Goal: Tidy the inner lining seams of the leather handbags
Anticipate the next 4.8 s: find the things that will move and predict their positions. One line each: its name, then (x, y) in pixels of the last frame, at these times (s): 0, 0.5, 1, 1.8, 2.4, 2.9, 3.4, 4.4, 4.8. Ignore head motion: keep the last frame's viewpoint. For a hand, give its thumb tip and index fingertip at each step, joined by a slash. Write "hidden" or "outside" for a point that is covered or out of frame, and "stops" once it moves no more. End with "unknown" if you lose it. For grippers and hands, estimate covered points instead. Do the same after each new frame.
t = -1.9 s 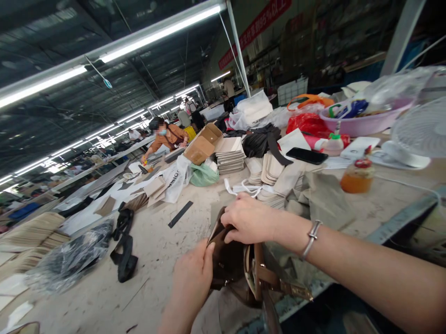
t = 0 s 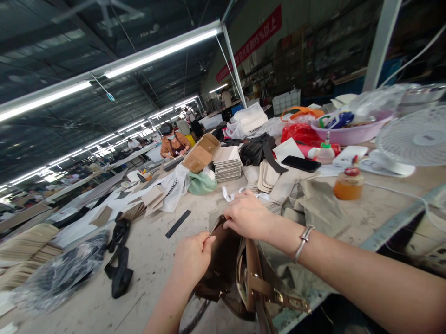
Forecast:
brown leather handbag: (233, 271) (234, 270) (231, 269) (231, 267) (230, 263) (243, 269) (253, 275) (255, 271) (259, 270)
left hand: (210, 237)/(209, 250) (212, 238)/(210, 248) (220, 229)/(218, 226) (216, 222)/(216, 231) (220, 217)/(219, 227) (213, 228)/(209, 239) (216, 265)/(210, 242) (224, 255)/(226, 244) (236, 253)/(234, 257)
right hand: (226, 226)/(232, 221) (224, 220)/(229, 218) (224, 219)/(228, 217) (262, 281)/(256, 238) (259, 320)/(249, 254) (296, 292)/(271, 227) (295, 250)/(262, 219) (279, 237)/(260, 223) (275, 244)/(263, 237)

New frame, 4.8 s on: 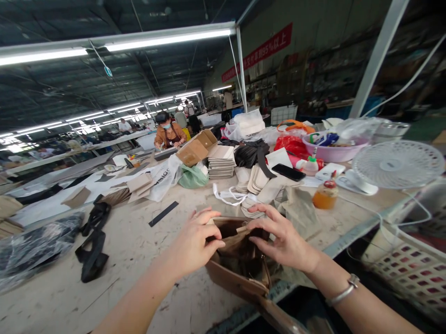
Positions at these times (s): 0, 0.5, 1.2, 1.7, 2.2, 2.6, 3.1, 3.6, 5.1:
brown leather handbag: (240, 258) (247, 263) (249, 259) (248, 255) (245, 254) (247, 252) (246, 251) (244, 251) (244, 247)
left hand: (220, 242)/(218, 245) (239, 247)/(246, 235) (241, 239)/(247, 233) (237, 227)/(239, 232) (234, 221)/(235, 227) (234, 218)/(234, 225) (233, 216)/(232, 223) (232, 217)/(233, 224) (224, 211)/(222, 219)
right hand: (258, 236)/(248, 229) (258, 237)/(247, 228) (255, 236)/(248, 231) (252, 228)/(248, 228) (249, 227)/(246, 218) (251, 219)/(254, 227) (251, 229)/(248, 213) (256, 218)/(250, 219) (246, 215)/(248, 222)

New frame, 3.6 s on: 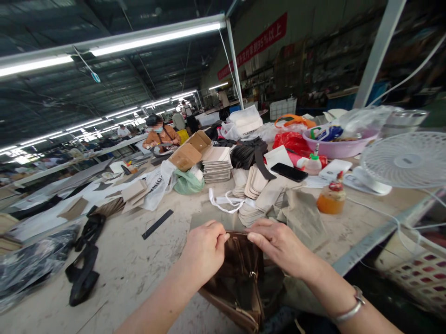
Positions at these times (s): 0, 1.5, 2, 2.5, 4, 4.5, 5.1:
brown leather handbag: (236, 280) (237, 273) (229, 240) (229, 271) (243, 282) (243, 275) (239, 281)
left hand: (222, 234)/(224, 243) (214, 227)/(212, 236) (219, 235)/(215, 238) (216, 232)/(214, 238) (217, 233)/(214, 244) (220, 226)/(215, 235) (221, 234)/(217, 223)
right hand: (248, 238)/(243, 237) (238, 232)/(241, 240) unknown

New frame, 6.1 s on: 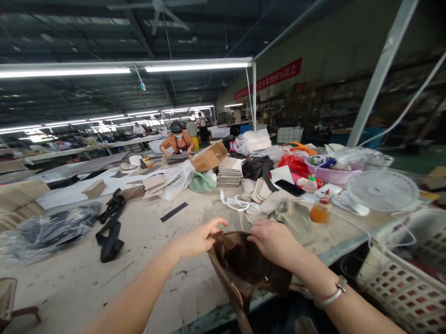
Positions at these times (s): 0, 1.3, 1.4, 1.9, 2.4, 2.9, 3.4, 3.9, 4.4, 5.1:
brown leather handbag: (245, 267) (251, 262) (250, 260) (253, 256) (253, 256) (254, 258) (254, 258) (253, 257) (250, 257) (246, 260)
left hand: (214, 244)/(228, 228) (224, 241)/(231, 225) (224, 238)/(232, 222) (229, 230)/(232, 219) (231, 223)/(233, 217) (235, 224)/(234, 227) (232, 220)/(232, 224) stops
right hand: (251, 236)/(256, 241) (258, 232)/(260, 238) (258, 232)/(260, 238) (259, 232)/(262, 237) (259, 232)/(262, 236) (260, 231)/(263, 236) (259, 231)/(263, 237) (255, 231)/(260, 236) (248, 225)/(251, 229) (244, 220)/(248, 228)

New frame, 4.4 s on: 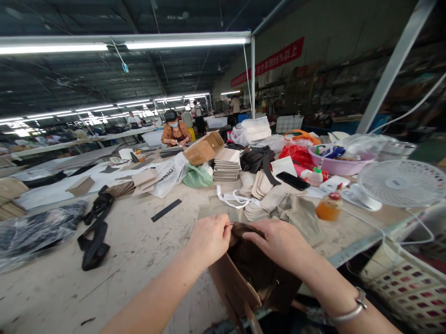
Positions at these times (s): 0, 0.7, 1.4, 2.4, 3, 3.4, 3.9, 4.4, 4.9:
left hand: (227, 226)/(227, 230) (228, 226)/(227, 228) (226, 227)/(227, 230) (227, 232)/(228, 231) (223, 231)/(228, 232) (222, 235)/(222, 239) (216, 234)/(223, 234) (214, 233)/(222, 237) (224, 240)/(226, 228)
right hand: (248, 232)/(251, 235) (243, 225)/(248, 233) (243, 243)/(244, 231) (237, 228)/(243, 234) (231, 238)/(229, 225) (233, 229)/(234, 233) (232, 229)/(234, 234) (234, 229)/(235, 232) (231, 228)/(232, 235)

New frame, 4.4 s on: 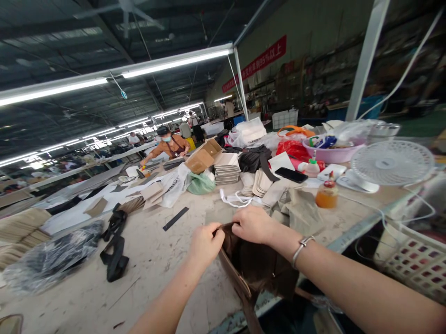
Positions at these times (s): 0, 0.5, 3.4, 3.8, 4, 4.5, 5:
brown leather handbag: (254, 264) (254, 268) (234, 268) (258, 271) (263, 264) (257, 257) (263, 260)
left hand: (218, 233)/(226, 236) (227, 237)/(229, 227) (218, 292)/(208, 252) (229, 275)/(220, 250) (231, 269)/(227, 246) (222, 268)/(223, 256) (224, 264)/(228, 253)
right hand: (235, 226)/(237, 230) (232, 226)/(235, 233) (271, 281)/(259, 270) unknown

